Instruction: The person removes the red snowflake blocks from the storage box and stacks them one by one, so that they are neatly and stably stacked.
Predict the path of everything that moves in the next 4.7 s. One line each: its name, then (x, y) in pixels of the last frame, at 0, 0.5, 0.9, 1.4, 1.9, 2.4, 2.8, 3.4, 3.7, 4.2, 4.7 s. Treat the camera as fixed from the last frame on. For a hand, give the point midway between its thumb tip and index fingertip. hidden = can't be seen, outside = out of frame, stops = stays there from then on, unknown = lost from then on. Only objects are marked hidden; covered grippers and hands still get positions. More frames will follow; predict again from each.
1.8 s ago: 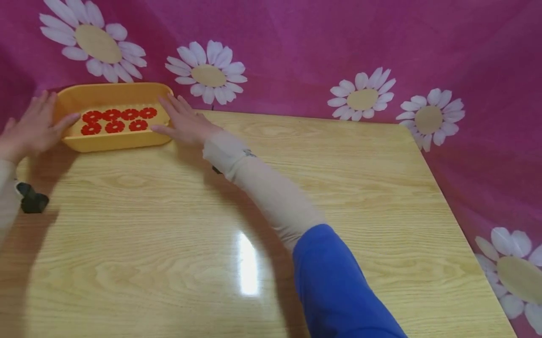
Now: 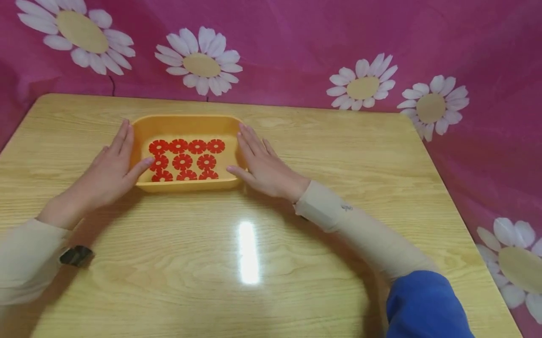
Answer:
yellow plastic storage box: (186, 153) (228, 175) (237, 182) stops
red snowflake block: (215, 146) (215, 146) (215, 146) (215, 146) (215, 146) (259, 177) (261, 178) (321, 161) (330, 173) stops
left hand: (150, 143) (194, 173) (204, 181) stops
right hand: (237, 150) (279, 176) (289, 183) (288, 181) (264, 170) (262, 174) (261, 177) (319, 158) (328, 168) (324, 161) (262, 192)

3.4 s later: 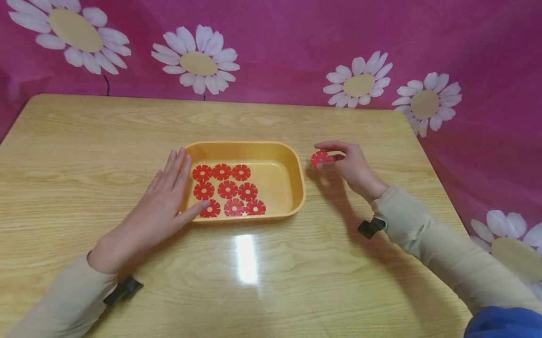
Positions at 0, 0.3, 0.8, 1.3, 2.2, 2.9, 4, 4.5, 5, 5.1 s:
red snowflake block: (320, 159) (328, 170) (327, 173) (327, 173) (327, 173) (327, 173) (327, 173) hidden hidden hidden
red snowflake block: (255, 207) (255, 207) (255, 207) (255, 207) (256, 206) (255, 199) (330, 175) stops
right hand: (317, 155) (326, 166) (322, 159) (262, 190) (259, 205) (257, 199) (327, 165) (318, 155) (259, 178) (254, 184)

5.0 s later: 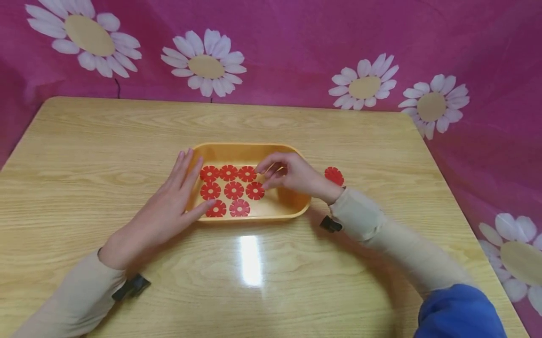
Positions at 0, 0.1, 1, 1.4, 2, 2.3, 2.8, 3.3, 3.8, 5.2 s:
red snowflake block: (255, 191) (255, 191) (260, 190) (277, 171) (338, 170) (335, 175) stops
red snowflake block: (247, 174) (247, 174) (247, 174) (247, 174) (247, 174) (247, 174) (247, 174) (247, 174) (250, 176) (339, 171)
right hand: (265, 179) (259, 184) (257, 192) (274, 175) (332, 167) (333, 170) (318, 159) (255, 168) (251, 176) (338, 165)

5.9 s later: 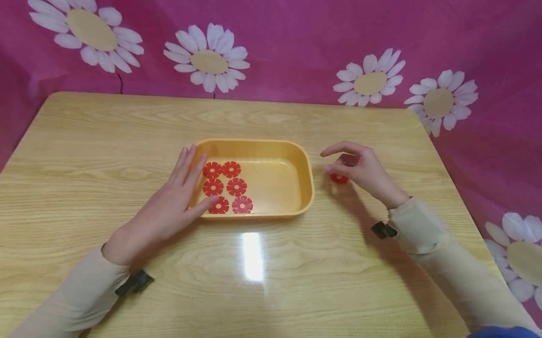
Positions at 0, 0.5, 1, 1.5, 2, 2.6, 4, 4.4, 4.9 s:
red snowflake block: (242, 205) (242, 205) (242, 205) (245, 206) (257, 190) (346, 163) (340, 173) stops
right hand: (324, 161) (248, 188) (243, 202) (245, 207) (261, 189) (345, 159) (247, 181) (242, 187) (244, 191)

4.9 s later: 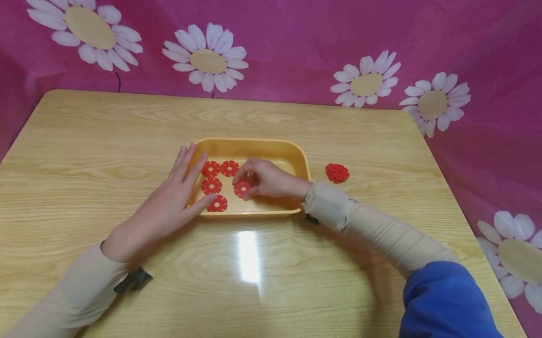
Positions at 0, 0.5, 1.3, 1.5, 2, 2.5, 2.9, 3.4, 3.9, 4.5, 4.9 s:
red snowflake block: (243, 189) (259, 176) (342, 167) (338, 172) (338, 172) (338, 172) (338, 172) (338, 172) (338, 172) (338, 172) hidden
red snowflake block: (229, 168) (229, 168) (229, 168) (229, 168) (229, 168) (229, 168) (229, 168) (236, 178) (248, 170) (342, 163) (338, 171)
right hand: (243, 190) (259, 175) (338, 163) (340, 162) (307, 153) (243, 159) (235, 168) (236, 178) (253, 171) (340, 159) (340, 162)

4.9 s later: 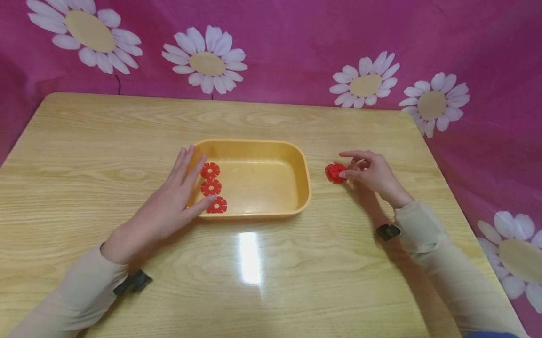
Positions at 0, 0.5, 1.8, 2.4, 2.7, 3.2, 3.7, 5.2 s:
red snowflake block: (217, 206) (217, 206) (220, 205) (245, 182) (301, 153) (340, 167) (338, 171) (338, 171)
right hand: (339, 162) (299, 161) (223, 202) (250, 181) (302, 154) (340, 162) (337, 157) (215, 187)

